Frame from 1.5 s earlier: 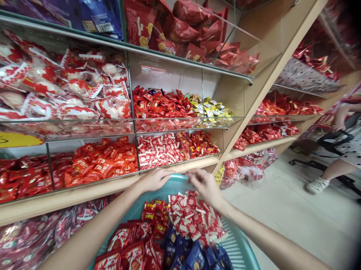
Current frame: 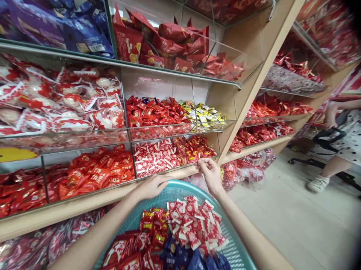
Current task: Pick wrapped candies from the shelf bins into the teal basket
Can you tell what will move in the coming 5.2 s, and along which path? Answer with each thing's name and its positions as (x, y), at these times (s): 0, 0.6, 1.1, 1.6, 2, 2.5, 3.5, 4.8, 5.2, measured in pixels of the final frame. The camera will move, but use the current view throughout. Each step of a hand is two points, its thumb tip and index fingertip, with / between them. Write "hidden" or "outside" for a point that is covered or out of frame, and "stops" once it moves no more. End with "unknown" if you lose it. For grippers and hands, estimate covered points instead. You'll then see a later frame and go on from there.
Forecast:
teal plastic basket: (173, 240) (172, 250) (173, 248) (174, 241) (175, 235) (174, 232) (171, 246) (172, 245) (172, 242)
red and gold wrapped candy: (197, 162) (177, 179) (163, 202) (164, 205) (164, 205) (164, 205) (164, 205) hidden hidden
red and yellow wrapped candy: hidden hidden hidden hidden hidden (186, 155) (208, 142) (154, 206) (153, 206)
left hand: (169, 183)/(175, 178) (170, 184)/(177, 179) (168, 183)/(175, 179) (169, 184)/(175, 179) (169, 183)/(176, 178) (170, 182)/(176, 178) (170, 183)/(177, 180) (171, 177)/(167, 193) (169, 177)/(169, 190)
right hand: (200, 161)/(199, 162) (185, 179)/(184, 179) (170, 200)/(168, 203) (164, 202)/(163, 202) (191, 151)/(192, 153) (186, 160)/(184, 160) (205, 146)/(201, 137) (162, 204)/(159, 201) (191, 152)/(190, 153)

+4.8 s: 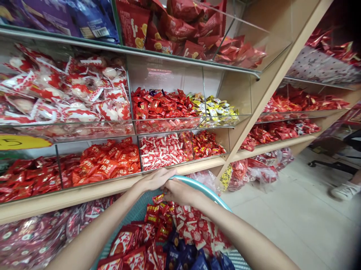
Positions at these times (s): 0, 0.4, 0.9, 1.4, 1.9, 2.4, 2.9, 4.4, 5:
red and yellow wrapped candy: hidden hidden hidden (201, 145) (200, 154) (162, 209) (157, 208) (163, 207) (163, 207)
right hand: (166, 197)/(164, 194) (198, 147)/(197, 148) (195, 152)/(194, 148) (200, 143)/(199, 144) (204, 152)/(204, 152) (168, 209)/(165, 213) (161, 210)/(159, 213) (203, 152)/(203, 144) (203, 147)/(202, 148)

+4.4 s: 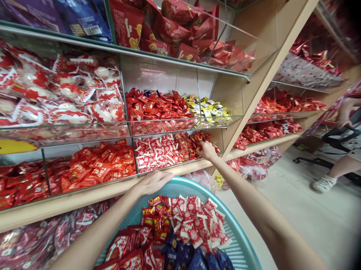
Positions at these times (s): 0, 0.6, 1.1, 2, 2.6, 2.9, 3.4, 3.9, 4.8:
red and yellow wrapped candy: hidden (197, 150) (188, 176) (173, 191) (164, 201) stops
small red wrapped candy: hidden hidden hidden hidden hidden hidden (192, 150) (198, 158) (179, 173)
left hand: (173, 177)/(171, 185) (173, 177)/(170, 186) (172, 175)/(171, 184) (170, 172)/(171, 184) (170, 173)/(172, 184) (170, 172)/(171, 183) (170, 173)/(170, 183) (170, 174)/(169, 184) (171, 172)/(175, 179)
right hand: (198, 152)/(198, 145) (198, 147)/(198, 148) (190, 169)/(190, 171) unknown

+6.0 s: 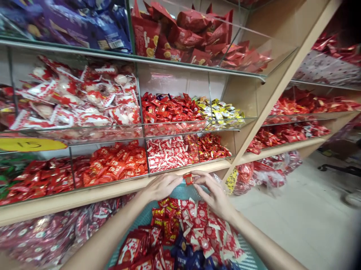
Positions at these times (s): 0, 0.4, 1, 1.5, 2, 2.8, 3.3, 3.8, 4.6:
teal plastic basket: (186, 240) (178, 241) (181, 242) (181, 244) (178, 245) (179, 239) (179, 241) stops
small red wrapped candy: (188, 179) (178, 187) (176, 186) (177, 183) (176, 183) (6, 183) (11, 187) (17, 183) (28, 176)
left hand: (183, 178)/(181, 189) (178, 178)/(180, 183) (176, 177)/(176, 183) (175, 176)/(177, 180) (173, 175)/(176, 180) (1, 182)/(1, 182) (11, 181)/(6, 181) unknown
right hand: (198, 188)/(195, 188) (188, 194)/(185, 195) (186, 191)/(180, 182) (184, 193)/(179, 184) (184, 195)/(179, 190) stops

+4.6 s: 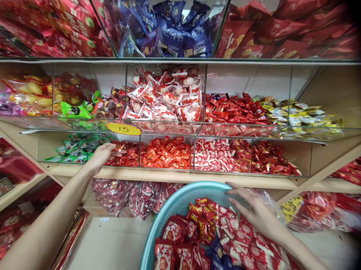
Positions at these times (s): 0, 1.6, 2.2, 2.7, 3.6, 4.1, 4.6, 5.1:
teal plastic basket: (223, 243) (220, 242) (232, 236) (234, 237) (231, 227) (227, 219) (226, 219) (227, 222)
small red wrapped candy: (117, 148) (149, 164) (245, 182) (242, 179) (287, 158) (269, 145) (265, 145) (270, 151)
left hand: (118, 146)/(115, 148) (150, 158)/(147, 160) (244, 174)/(243, 181) (242, 173)/(241, 181) (244, 182)/(244, 189) (242, 184)/(244, 189) stops
right hand: (231, 200)/(226, 195) (232, 198)/(227, 192) (247, 192)/(235, 181) (248, 186)/(242, 185) (290, 157)/(290, 160) (268, 146)/(272, 147) (270, 148)/(270, 148) (274, 151)/(274, 150)

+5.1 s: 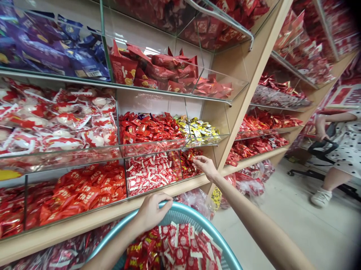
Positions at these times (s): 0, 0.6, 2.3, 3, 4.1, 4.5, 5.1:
teal plastic basket: (161, 255) (163, 255) (169, 259) (168, 261) (169, 252) (170, 251) (174, 258)
right hand: (193, 160)/(194, 158) (192, 152)/(194, 151) (196, 166)/(197, 169) (197, 163)/(198, 164) (184, 151)/(186, 148) unknown

